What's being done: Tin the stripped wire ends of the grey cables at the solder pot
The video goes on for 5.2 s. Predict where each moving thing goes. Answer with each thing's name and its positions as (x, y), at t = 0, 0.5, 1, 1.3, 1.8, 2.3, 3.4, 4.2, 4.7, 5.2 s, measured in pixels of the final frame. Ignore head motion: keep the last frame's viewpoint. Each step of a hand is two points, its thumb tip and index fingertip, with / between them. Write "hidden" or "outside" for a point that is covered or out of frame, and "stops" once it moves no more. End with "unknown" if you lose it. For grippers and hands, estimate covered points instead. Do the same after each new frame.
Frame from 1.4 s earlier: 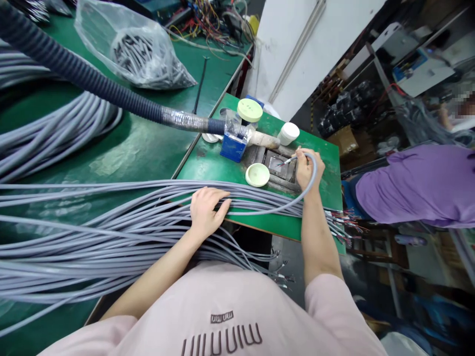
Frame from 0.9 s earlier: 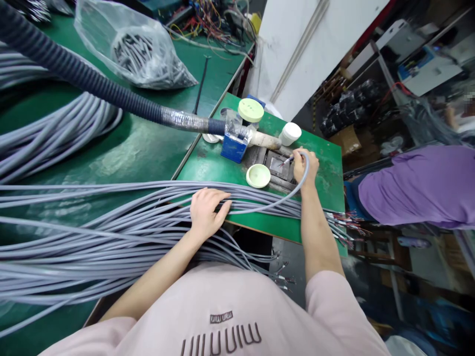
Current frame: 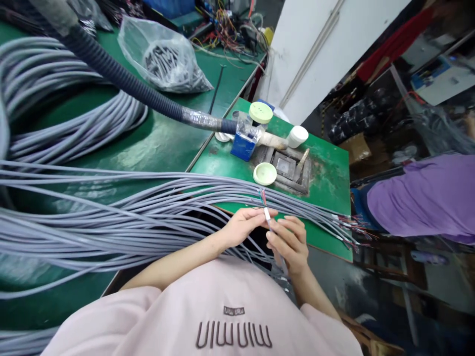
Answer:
grey cable with stripped wire ends: (273, 230) (268, 243) (269, 247) (266, 247) (267, 248) (274, 245) hidden hidden hidden hidden
grey cable with stripped wire ends: hidden hidden hidden hidden hidden hidden (294, 217) (285, 244) (276, 240) (273, 242)
left hand: (267, 217)/(276, 216) (263, 226)/(269, 231) (264, 227)/(271, 230) (268, 225)/(266, 236) (271, 224)/(264, 238) (275, 226)/(270, 235) (280, 215)/(282, 216) (291, 237)/(289, 239) (276, 216)/(267, 216) (270, 215)/(265, 219)
right hand: (270, 241)/(264, 239) (266, 256)/(259, 256) (268, 259)/(263, 257) (266, 259)/(259, 256) (265, 259)/(260, 255) (274, 256)/(271, 251) (314, 227)/(312, 221) (285, 250)/(276, 247) (272, 247)/(265, 244) (270, 249)/(263, 244)

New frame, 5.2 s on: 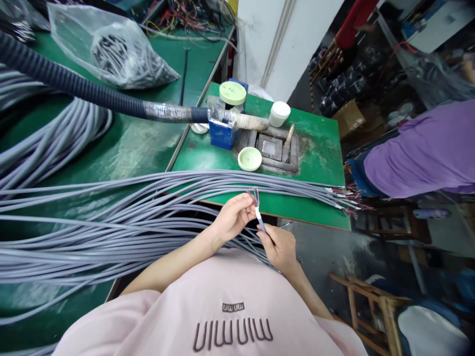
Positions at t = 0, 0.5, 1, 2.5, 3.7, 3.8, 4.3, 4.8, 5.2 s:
grey cable with stripped wire ends: (262, 225) (256, 231) (258, 230) (274, 216) (267, 215) (267, 216) (276, 195) (275, 191) (288, 182)
left hand: (254, 200)/(251, 205) (251, 208)/(251, 207) (250, 210)/(253, 207) (269, 199)/(264, 203) (259, 198)/(253, 202) (254, 196)/(252, 196) (229, 188)/(231, 180) stops
right hand: (260, 233)/(254, 229) (256, 237)/(253, 234) (256, 235)/(254, 234) (273, 214)/(267, 199) (262, 189)/(261, 196) (262, 180)/(262, 188) (250, 156)/(253, 163) (251, 154)/(254, 159) (277, 143)/(279, 149)

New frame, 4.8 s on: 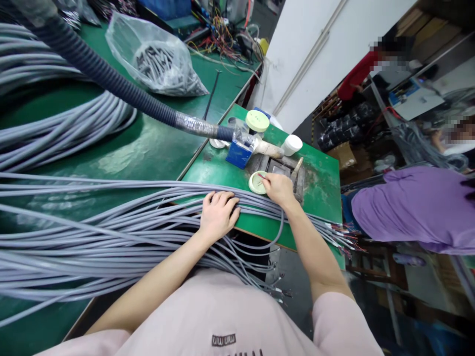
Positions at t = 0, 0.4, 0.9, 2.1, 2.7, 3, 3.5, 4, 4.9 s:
grey cable with stripped wire ends: (282, 220) (293, 212) (291, 210) (292, 212) (279, 244) (274, 250) (285, 245) (271, 242) (262, 257)
left hand: (239, 207)/(240, 200) (239, 207)/(240, 200) (239, 206)/(240, 199) (239, 207)/(241, 199) (260, 224)/(258, 214) (272, 221)/(267, 220) (279, 238)/(277, 228) (271, 234)/(270, 231) (266, 251)/(264, 247)
right hand: (265, 179)/(266, 183) (288, 173)/(289, 178) (287, 173)/(287, 178) (288, 173)/(288, 178) (277, 211)/(274, 219) (272, 221)/(269, 228) (284, 228)/(281, 220) (275, 232)/(273, 221) (277, 227)/(275, 229)

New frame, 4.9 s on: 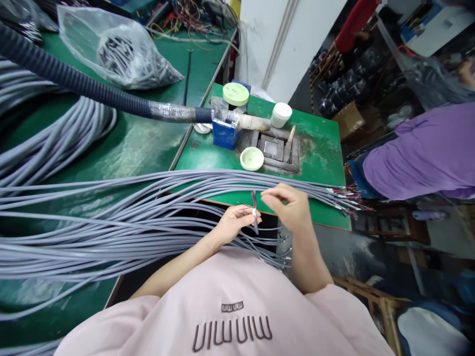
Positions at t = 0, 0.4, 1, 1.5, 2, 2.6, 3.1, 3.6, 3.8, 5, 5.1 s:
grey cable with stripped wire ends: (255, 225) (254, 225) (243, 204) (292, 191) (291, 173) (295, 159) (277, 164) (268, 171) (270, 167) (285, 155) (293, 154)
left hand: (258, 218)/(258, 217) (255, 213)/(257, 213) (241, 192)/(243, 195) (229, 186)/(230, 181) (233, 189)/(235, 180) stops
right hand: (264, 194)/(263, 197) (259, 198)/(254, 205) (246, 213)/(234, 212) (276, 181)/(270, 170) (278, 165)/(272, 159) (281, 147)/(276, 143) (260, 142)/(258, 144) (251, 147)/(251, 148) (257, 144)/(256, 145) (284, 130)/(282, 134) (287, 131)/(284, 133)

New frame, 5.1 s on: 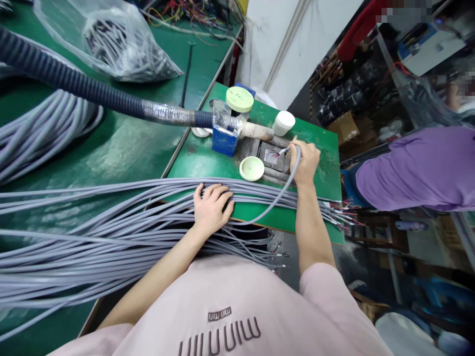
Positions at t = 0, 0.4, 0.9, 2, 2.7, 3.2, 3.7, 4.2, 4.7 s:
grey cable with stripped wire ends: (295, 168) (274, 222) (253, 235) (241, 240) (241, 239) (242, 240) (242, 239) (302, 266) hidden
left hand: (233, 201)/(234, 194) (249, 213)/(256, 218) (253, 219)/(259, 226) (248, 221)/(252, 228) (245, 223)/(253, 229) (246, 224)/(254, 229) (247, 223)/(255, 228) (256, 221)/(260, 211) (259, 206)/(260, 204)
right hand: (291, 145)/(287, 145) (270, 213)/(261, 207) (250, 247)/(241, 253) (244, 255)/(236, 260) (244, 258)/(236, 261) (244, 259)/(236, 262) (245, 258)/(237, 259) (307, 265)/(301, 258) (281, 236)/(273, 223)

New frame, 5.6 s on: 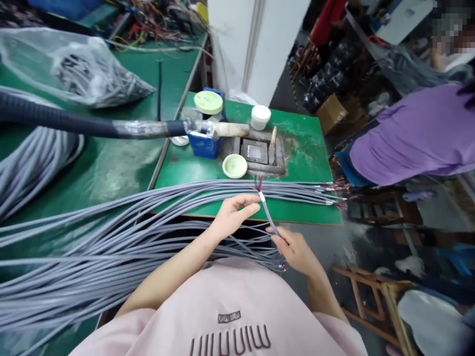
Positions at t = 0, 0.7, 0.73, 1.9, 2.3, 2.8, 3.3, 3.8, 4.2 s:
grey cable with stripped wire ends: (270, 220) (261, 226) (261, 226) (260, 237) (262, 237) (260, 229) (273, 197) (273, 198) (282, 187)
left hand: (260, 206)/(260, 203) (247, 208)/(245, 207) (246, 206)/(244, 205) (246, 210)/(245, 212) (245, 215)/(245, 217) (242, 208)/(240, 210) (233, 203)/(234, 203) stops
right hand: (275, 236)/(265, 232) (258, 226)/(248, 227) (258, 226)/(248, 227) (252, 228)/(245, 225) (252, 213)/(246, 213) (249, 201)/(246, 204) (238, 161)/(245, 170) (235, 166)/(239, 170) (252, 149)/(256, 156)

